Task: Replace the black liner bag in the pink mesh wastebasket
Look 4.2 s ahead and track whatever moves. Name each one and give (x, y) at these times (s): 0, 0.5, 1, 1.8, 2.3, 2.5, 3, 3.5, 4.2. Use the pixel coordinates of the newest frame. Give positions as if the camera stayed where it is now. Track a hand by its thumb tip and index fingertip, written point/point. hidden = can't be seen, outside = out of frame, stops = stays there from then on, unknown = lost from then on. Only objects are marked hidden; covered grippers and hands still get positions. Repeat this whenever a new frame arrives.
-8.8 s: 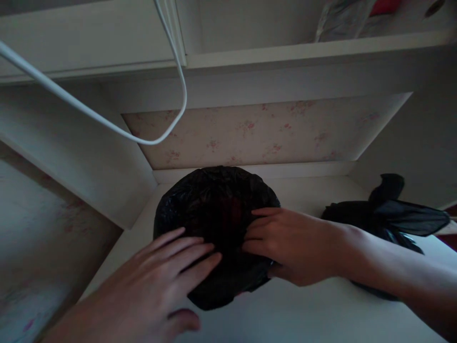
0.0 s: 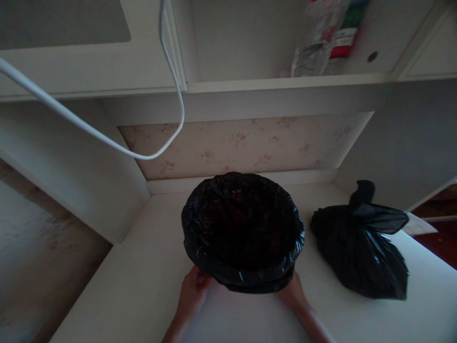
loose black liner bag: (243, 232) (244, 238) (245, 241) (251, 235) (248, 242) (242, 240) (238, 235) (238, 232) (241, 226)
left hand: (210, 274)/(213, 269) (215, 269)/(213, 258) (192, 256)/(189, 251) (202, 234)/(202, 244) (192, 197)/(199, 197) (210, 190)/(215, 189) (208, 199)/(220, 194) (197, 186)/(203, 188) (216, 281)/(221, 257)
right hand: (262, 271)/(263, 260) (260, 265)/(260, 254) (278, 254)/(280, 240) (235, 179)/(232, 182) (238, 178)/(237, 175) (248, 178)/(246, 167) (256, 191)/(251, 184) (282, 204)/(273, 199) (293, 274)/(275, 245)

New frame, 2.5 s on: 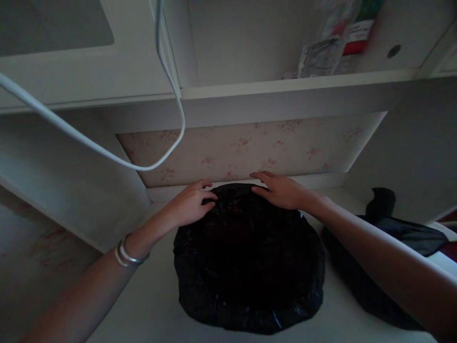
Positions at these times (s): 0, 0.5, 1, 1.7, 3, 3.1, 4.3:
loose black liner bag: (248, 259) (243, 252) (244, 255) (247, 252) (244, 252) (244, 253) (243, 248)
left hand: (211, 201)/(216, 199) (209, 211)/(222, 205) (197, 199)/(204, 201) (218, 329)/(225, 290) (182, 269)/(177, 260) (182, 269)/(177, 260) (199, 255)/(196, 248)
right hand: (253, 188)/(250, 175) (262, 202)/(256, 193) (295, 224)/(283, 217) (315, 321)/(290, 278) (317, 249)/(314, 233) (318, 248)/(315, 232) (293, 243)/(300, 234)

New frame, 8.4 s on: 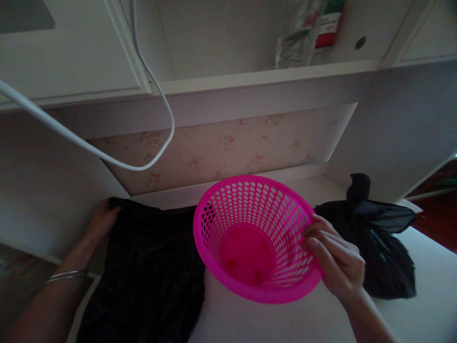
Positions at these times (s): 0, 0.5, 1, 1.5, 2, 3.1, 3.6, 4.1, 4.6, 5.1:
pink mesh wastebasket: (256, 240) (242, 235) stops
loose black liner bag: (146, 272) (166, 261) (156, 269) stops
knotted black trash bag: (371, 244) (371, 244) (371, 244) (371, 244) (372, 242) (201, 189) (225, 222) (233, 233) (235, 241) (237, 234)
left hand: (129, 197)/(125, 196) (181, 260)/(176, 241) (182, 293)/(183, 263) (184, 288)/(185, 261) (172, 281)/(181, 262) (180, 266)/(180, 252) (180, 266)/(180, 253) (172, 249)/(178, 244) (226, 223)/(229, 226) (217, 221)/(219, 207)
right hand: (308, 241)/(307, 255) (293, 231)/(293, 248) (346, 237)/(348, 239) (352, 201)/(360, 207) (364, 196)/(366, 199) (251, 128)/(264, 121) unknown

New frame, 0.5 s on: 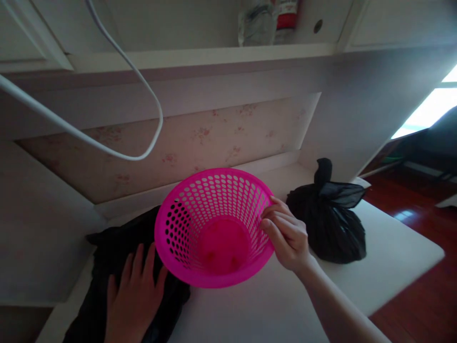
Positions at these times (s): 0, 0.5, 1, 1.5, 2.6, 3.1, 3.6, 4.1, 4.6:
loose black liner bag: (129, 276) (115, 289) stops
knotted black trash bag: (330, 221) (330, 221) (330, 221) (330, 218) (103, 196) (185, 224) (206, 231) (209, 239) (209, 231)
left hand: (157, 267)/(151, 247) (164, 299)/(164, 268) (167, 293)/(165, 266) (152, 290)/(162, 268) (160, 272)/(159, 257) (160, 272)/(160, 258) (135, 261)/(144, 254) (200, 222)/(204, 223) (188, 221)/(190, 205)
right hand: (264, 219)/(265, 236) (311, 216)/(313, 218) (316, 183)/(322, 188) (324, 177)/(326, 180) (206, 114)/(222, 106) unknown

